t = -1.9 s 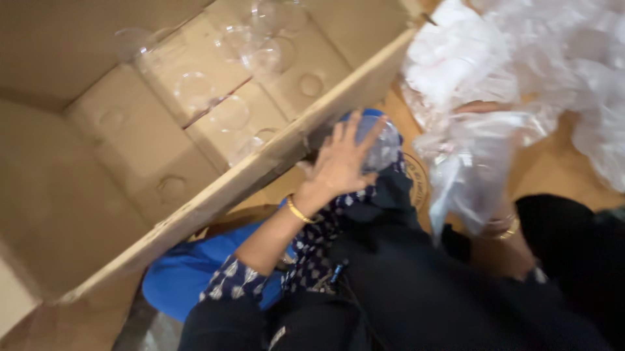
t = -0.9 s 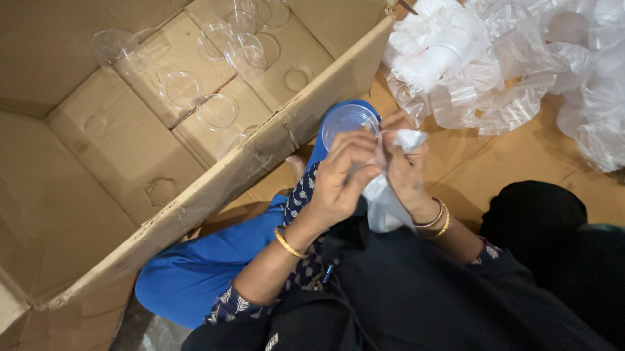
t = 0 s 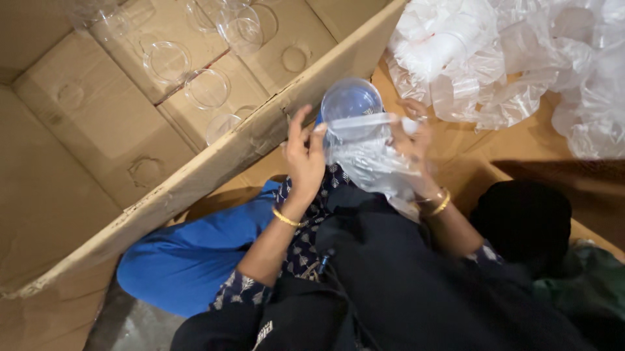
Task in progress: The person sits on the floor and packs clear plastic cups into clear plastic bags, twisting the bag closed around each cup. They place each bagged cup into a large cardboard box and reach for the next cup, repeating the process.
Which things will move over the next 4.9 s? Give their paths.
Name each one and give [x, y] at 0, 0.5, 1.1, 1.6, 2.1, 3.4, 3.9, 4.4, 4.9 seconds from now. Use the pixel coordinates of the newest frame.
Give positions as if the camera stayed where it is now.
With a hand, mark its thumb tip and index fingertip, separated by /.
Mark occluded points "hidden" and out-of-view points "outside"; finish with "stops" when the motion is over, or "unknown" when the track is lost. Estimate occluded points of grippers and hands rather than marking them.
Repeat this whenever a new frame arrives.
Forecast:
clear plastic cup with lid: [352, 107] [344, 132] [334, 141] [323, 148] [320, 148] [368, 217] hidden hidden hidden
clear plastic bag: [366, 154] [354, 151] [346, 155] [338, 163] [340, 165] [374, 198] hidden hidden hidden
bunch of thin plastic bags: [409, 132] [400, 136] [394, 129] [389, 123] [391, 123] [390, 124] [404, 69] [415, 27] [428, 69]
left hand: [320, 128]/[309, 111] [307, 117]/[316, 120] [313, 138]/[310, 127] [292, 148]/[308, 128] [290, 147]/[312, 122] [367, 223]/[384, 187] outside/[433, 308] [247, 273]/[290, 241] [207, 83]/[207, 63]
right hand: [392, 118]/[398, 111] [368, 113]/[366, 118] [365, 118]/[366, 119] [362, 122]/[363, 119] [369, 120]/[369, 117] [386, 108]/[385, 112] outside [396, 32]/[424, 8] [408, 57]/[418, 55]

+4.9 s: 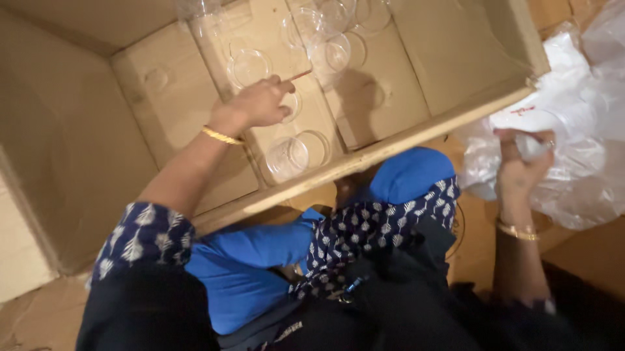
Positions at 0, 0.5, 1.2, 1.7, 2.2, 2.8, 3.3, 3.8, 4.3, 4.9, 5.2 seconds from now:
bunch of thin plastic bags: [522, 154] [487, 170] [447, 233] [432, 206] [417, 213] [413, 261] [443, 300] [463, 296] [466, 254] [459, 260] [477, 265]
clear plastic cup: [329, 51] [330, 55] [493, 175] [470, 180] [437, 174] [425, 220] [419, 267] [413, 266] [405, 253] [407, 257] [419, 230]
clear round plastic lid: [280, 103] [280, 103] [280, 103] [286, 97] [327, 71] [410, 234] [378, 260] [374, 260] [370, 249] [370, 250] [400, 229]
left hand: [285, 108]/[291, 88] [311, 86]/[333, 66] [414, 216]/[452, 216] [288, 119]/[306, 84] [338, 107]/[320, 42] [381, 285]/[424, 190] [364, 304]/[404, 217] [366, 309]/[386, 201] [360, 299]/[383, 198] [370, 297]/[388, 197] [388, 266]/[419, 192]
right hand: [502, 135]/[516, 136] [520, 152]/[538, 151] [542, 231]/[514, 140] [495, 229]/[468, 160] [450, 221]/[427, 180] [410, 270]/[400, 199] [385, 308]/[401, 215] [373, 308]/[384, 254] [377, 299]/[389, 239] [377, 299]/[385, 239] [448, 271]/[468, 207]

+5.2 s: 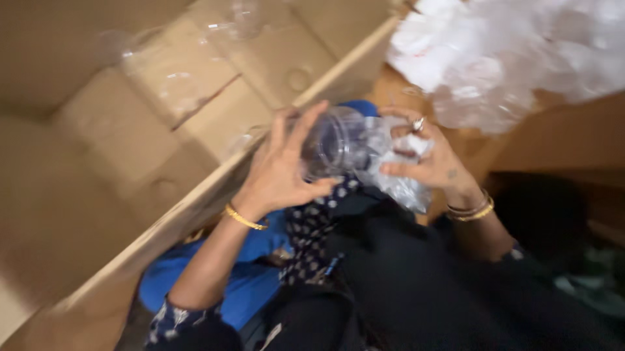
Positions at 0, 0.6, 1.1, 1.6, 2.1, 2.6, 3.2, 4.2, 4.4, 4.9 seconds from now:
bunch of thin plastic bags: [402, 161] [443, 162] [438, 162] [425, 157] [430, 148] [420, 153] [420, 145] [424, 156] [414, 142] [406, 133]
clear plastic cup: [340, 142] [358, 134] [354, 130] [354, 130] [354, 130] [354, 130] [354, 130] [354, 130] [354, 130] [339, 145]
clear round plastic lid: [322, 144] [354, 129] [353, 127] [353, 127] [353, 127] [353, 127] [353, 127] [353, 127] [353, 127] [337, 139]
clear plastic bag: hidden [407, 168] [384, 165] [375, 170] [378, 172] [376, 169] [359, 174] [374, 181] [363, 161] [349, 171]
left hand: [332, 188]/[326, 109] [367, 169]/[367, 109] [369, 159]/[372, 150] [353, 148]/[350, 157] [351, 148]/[349, 152] [359, 162]/[357, 156] [323, 160]/[334, 165] [329, 169]/[320, 167] [330, 140]/[316, 129] [308, 147]/[323, 139]
right hand: [382, 174]/[380, 118] [425, 141]/[414, 121] [405, 160]/[412, 108] [388, 149]/[386, 142] [387, 146]/[411, 138] [389, 140]/[390, 150] [399, 133]/[386, 146] [404, 150]/[418, 159] [393, 126]/[399, 129] [373, 131]/[370, 129]

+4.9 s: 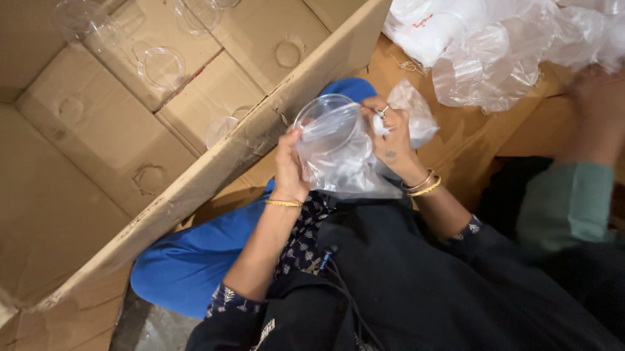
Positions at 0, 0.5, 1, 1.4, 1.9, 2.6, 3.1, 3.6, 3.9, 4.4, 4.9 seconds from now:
bunch of thin plastic bags: [402, 115] [388, 113] [517, 2] [411, 22] outside [327, 2] [334, 5] [334, 133] [334, 175] [341, 186] [348, 169]
clear plastic cup: [330, 132] [362, 223] hidden hidden hidden hidden hidden hidden hidden hidden hidden
clear round plastic lid: [328, 125] [362, 229] hidden hidden hidden hidden hidden hidden hidden hidden hidden
clear plastic bag: [342, 156] [362, 202] [454, 55] hidden hidden hidden hidden hidden hidden hidden hidden
clear plastic cup: outside outside outside outside outside outside outside [298, 113] [284, 157] [286, 176] [281, 172]
clear round plastic lid: [197, 14] [197, 14] [197, 14] [197, 14] [199, 13] [201, 11] outside [254, 124] [249, 157] [247, 169] [253, 162]
left hand: [298, 132]/[314, 122] [360, 211]/[375, 190] [238, 125]/[234, 95] [193, 40]/[188, 12] [217, 1]/outside [210, 37]/[200, 15] outside [258, 141]/[231, 70] [274, 201]/[203, 116] [267, 209]/[219, 130] [251, 166]/[235, 107]
right hand: [368, 113]/[364, 110] [347, 130]/[341, 120] outside outside outside outside [310, 6]/outside [302, 151]/[276, 53] [300, 198]/[271, 150] [299, 214]/[272, 162] [283, 210]/[274, 143]

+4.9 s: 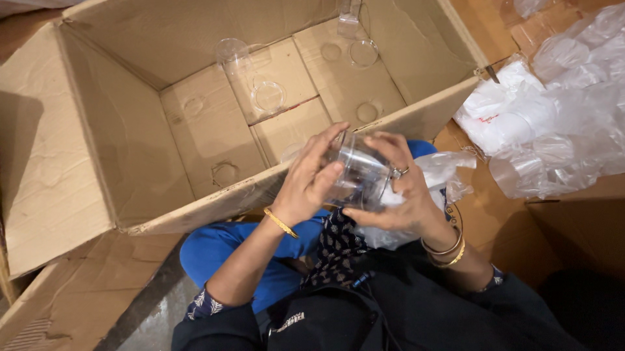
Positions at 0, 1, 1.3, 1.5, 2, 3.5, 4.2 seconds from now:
bunch of thin plastic bags: [415, 190] [421, 189] [419, 193] [416, 194] [422, 191] [415, 199] [433, 197]
clear plastic cup: [363, 175] [366, 177] [371, 181] [375, 180] [376, 181] [375, 191] [371, 203]
clear round plastic lid: [339, 168] [337, 170] [341, 175] [342, 178] [346, 178] [346, 189] [339, 198]
left hand: [341, 167]/[342, 124] [350, 186]/[337, 127] [352, 196]/[347, 131] [350, 203]/[350, 136] [352, 207]/[351, 139] [369, 237]/[357, 151] [362, 257]/[352, 178]
right hand: [348, 212]/[369, 151] [352, 218]/[367, 143] [356, 222]/[372, 143] [363, 224]/[366, 169] [364, 223]/[372, 147] [369, 234]/[373, 151] [369, 254]/[371, 179]

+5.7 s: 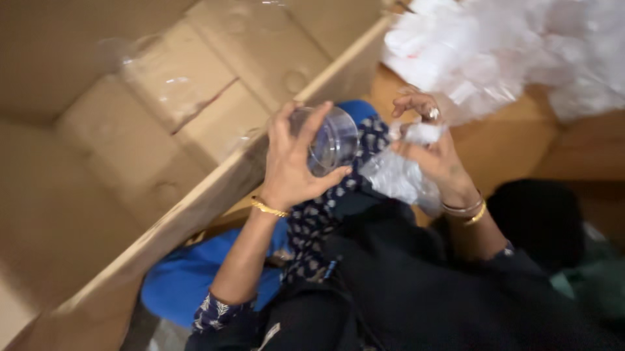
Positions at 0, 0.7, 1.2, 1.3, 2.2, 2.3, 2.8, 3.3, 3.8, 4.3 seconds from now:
bunch of thin plastic bags: [410, 151] [436, 142] [427, 143] [426, 143] [430, 153] [421, 135] [406, 137] [494, 94] [419, 63] [351, 41]
clear plastic cup: [330, 139] [366, 129] [364, 123] [364, 123] [364, 123] [364, 123] [363, 165] [407, 130] hidden hidden
clear round plastic lid: [317, 139] [366, 125] [364, 120] [364, 120] [364, 120] [364, 120] [364, 163] [398, 133] hidden hidden
clear plastic bag: [393, 177] [397, 159] [387, 181] [387, 181] [372, 181] [370, 166] [371, 184] [422, 124] hidden hidden
left hand: [345, 172]/[327, 109] [384, 147]/[372, 109] [351, 141]/[352, 145] [350, 147]/[354, 150] [329, 152]/[317, 139] [329, 137]/[315, 121] [341, 161]/[357, 148] [331, 176]/[330, 135] [226, 59]/[222, 42] [266, 48]/[269, 34]
right hand: [390, 151]/[398, 107] [401, 127]/[418, 134] [388, 140]/[392, 139] [387, 137]/[393, 140] [411, 141]/[421, 150] [405, 123]/[408, 126] [414, 124]/[409, 119] [489, 71]/[487, 58] [404, 36]/[409, 35] [332, 28]/[344, 28]

